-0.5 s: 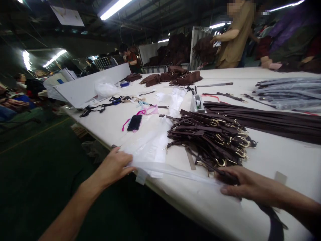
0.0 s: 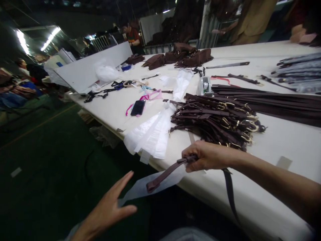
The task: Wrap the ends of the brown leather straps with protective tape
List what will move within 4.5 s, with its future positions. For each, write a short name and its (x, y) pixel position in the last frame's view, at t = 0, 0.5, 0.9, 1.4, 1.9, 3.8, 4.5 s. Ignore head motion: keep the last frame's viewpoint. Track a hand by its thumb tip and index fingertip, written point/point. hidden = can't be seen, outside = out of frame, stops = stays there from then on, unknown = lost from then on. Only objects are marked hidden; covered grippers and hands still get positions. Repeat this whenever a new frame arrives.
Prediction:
brown leather strap: (225, 171) (240, 172) (273, 172) (272, 184) (260, 193) (242, 214) (256, 200)
translucent plastic sleeve: (150, 185) (180, 184) (176, 185) (183, 190) (191, 191) (193, 210) (173, 213)
left hand: (146, 205)/(145, 170) (196, 173)/(191, 167) (187, 169)/(185, 176) (193, 175)/(190, 183) (206, 181)/(203, 186) (216, 215)/(214, 192) (199, 213)/(198, 207)
right hand: (189, 172)/(194, 169) (200, 166)/(205, 166) (234, 146)/(228, 150) (260, 166)/(251, 161) (246, 186)/(239, 179) (208, 198)/(200, 195) (220, 183)/(219, 183)

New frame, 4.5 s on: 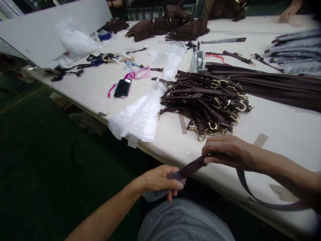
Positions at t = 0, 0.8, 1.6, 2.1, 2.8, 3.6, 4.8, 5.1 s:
brown leather strap: (240, 174) (234, 173) (243, 183) (240, 184) (197, 151) (191, 109) (131, 118) (98, 146)
translucent plastic sleeve: (160, 191) (163, 180) (177, 175) (171, 170) (172, 163) (142, 155) (121, 171) (99, 176)
left hand: (186, 190)/(184, 184) (170, 169)/(169, 169) (184, 164)/(183, 165) (186, 164)/(183, 155) (188, 173)/(178, 166) (179, 145)/(166, 140) (158, 109)/(153, 105) unknown
right hand: (207, 161)/(207, 161) (197, 161)/(198, 157) (196, 174)/(194, 165) (191, 166)/(187, 161) (201, 155)/(203, 155) unknown

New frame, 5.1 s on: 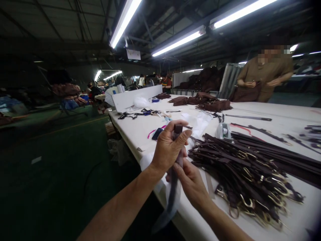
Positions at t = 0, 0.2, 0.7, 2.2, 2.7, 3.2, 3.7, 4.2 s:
brown leather strap: (176, 175) (180, 179) (193, 194) (190, 165) (164, 153) (202, 166) (192, 169) (167, 123)
translucent plastic sleeve: (174, 191) (180, 182) (193, 194) (190, 165) (164, 153) (202, 166) (196, 159) (174, 117)
left hand: (190, 131)/(185, 125) (184, 127)/(183, 138) (181, 125)/(178, 126) (150, 134)/(148, 139) (143, 57)/(169, 73) (188, 185)/(184, 169) (179, 150)/(181, 180) (145, 104)/(156, 106)
right hand: (175, 164)/(172, 166) (178, 159)/(175, 172) (181, 159)/(183, 170) (223, 201)/(222, 166) (167, 184)/(158, 197) (276, 157)/(248, 190) (195, 202)/(183, 139) (212, 139)/(208, 138)

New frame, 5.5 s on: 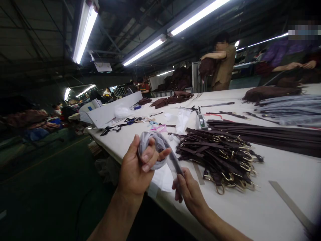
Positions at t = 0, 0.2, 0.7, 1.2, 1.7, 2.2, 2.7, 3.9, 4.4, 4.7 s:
brown leather strap: (156, 147) (163, 159) (185, 178) (212, 189) (216, 196) (211, 192) (213, 193) (206, 189) stops
translucent plastic sleeve: (156, 145) (162, 155) (185, 178) (212, 189) (216, 196) (211, 192) (213, 193) (206, 189) stops
tan cardboard strip: (288, 201) (288, 201) (288, 201) (288, 201) (288, 201) (288, 201) (288, 196) (270, 200) (275, 205) (291, 187)
left hand: (140, 137)/(154, 142) (153, 141)/(164, 145) (196, 195)/(191, 193) (229, 217)/(228, 211) (220, 215)/(223, 207) (218, 211)/(220, 204) (216, 207)/(220, 204) (212, 200)/(213, 196) stops
right hand: (177, 176)/(174, 179) (176, 191)/(178, 204) (194, 191)/(198, 204) (236, 217)/(217, 203) (232, 221)/(220, 210) (229, 210)/(221, 212) (288, 197)/(295, 198) (274, 204)/(260, 196) (275, 203)/(279, 209) (292, 186)/(288, 188)

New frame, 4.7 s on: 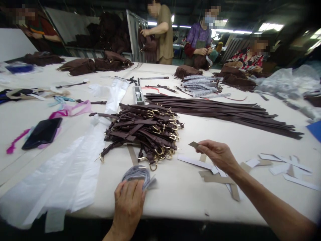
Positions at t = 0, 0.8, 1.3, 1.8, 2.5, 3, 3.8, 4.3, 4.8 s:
brown leather strap: (137, 177) (132, 180) (130, 187) (125, 181) (131, 180) (131, 180) (131, 180) (129, 185) (130, 182)
translucent plastic sleeve: (137, 177) (132, 180) (130, 187) (125, 181) (131, 180) (131, 180) (131, 180) (129, 185) (130, 182)
tan cardboard strip: (198, 147) (165, 182) (145, 189) (141, 199) (146, 203) (139, 191) (138, 188) (131, 186) (134, 187)
left hand: (143, 188)/(144, 181) (119, 187)/(130, 176) (124, 200)/(130, 180) (129, 196)/(132, 183) (139, 192)/(140, 185) (140, 194)/(141, 186) (134, 197)/(140, 189) (132, 195)/(129, 177) (130, 192)/(132, 184)
right hand: (199, 147)/(196, 149) (168, 186)/(164, 184) (139, 195)/(147, 193) (146, 214)/(141, 212) (153, 224)/(146, 215) (147, 197)/(137, 200) (143, 188)/(139, 192) (134, 189)/(133, 184) (136, 187)/(136, 190)

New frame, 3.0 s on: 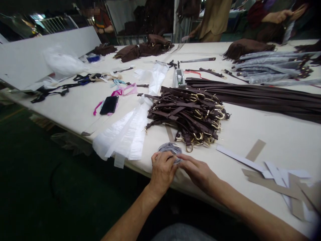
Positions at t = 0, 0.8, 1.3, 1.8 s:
tan cardboard strip: (177, 161) (174, 159) (170, 156) (171, 157)
left hand: (177, 164)/(178, 159) (172, 165)/(177, 161) (171, 162)/(171, 148) (170, 160)/(171, 154)
right hand: (186, 167)/(177, 167) (181, 160)/(176, 162) (174, 158)/(172, 155) (175, 157)/(174, 160)

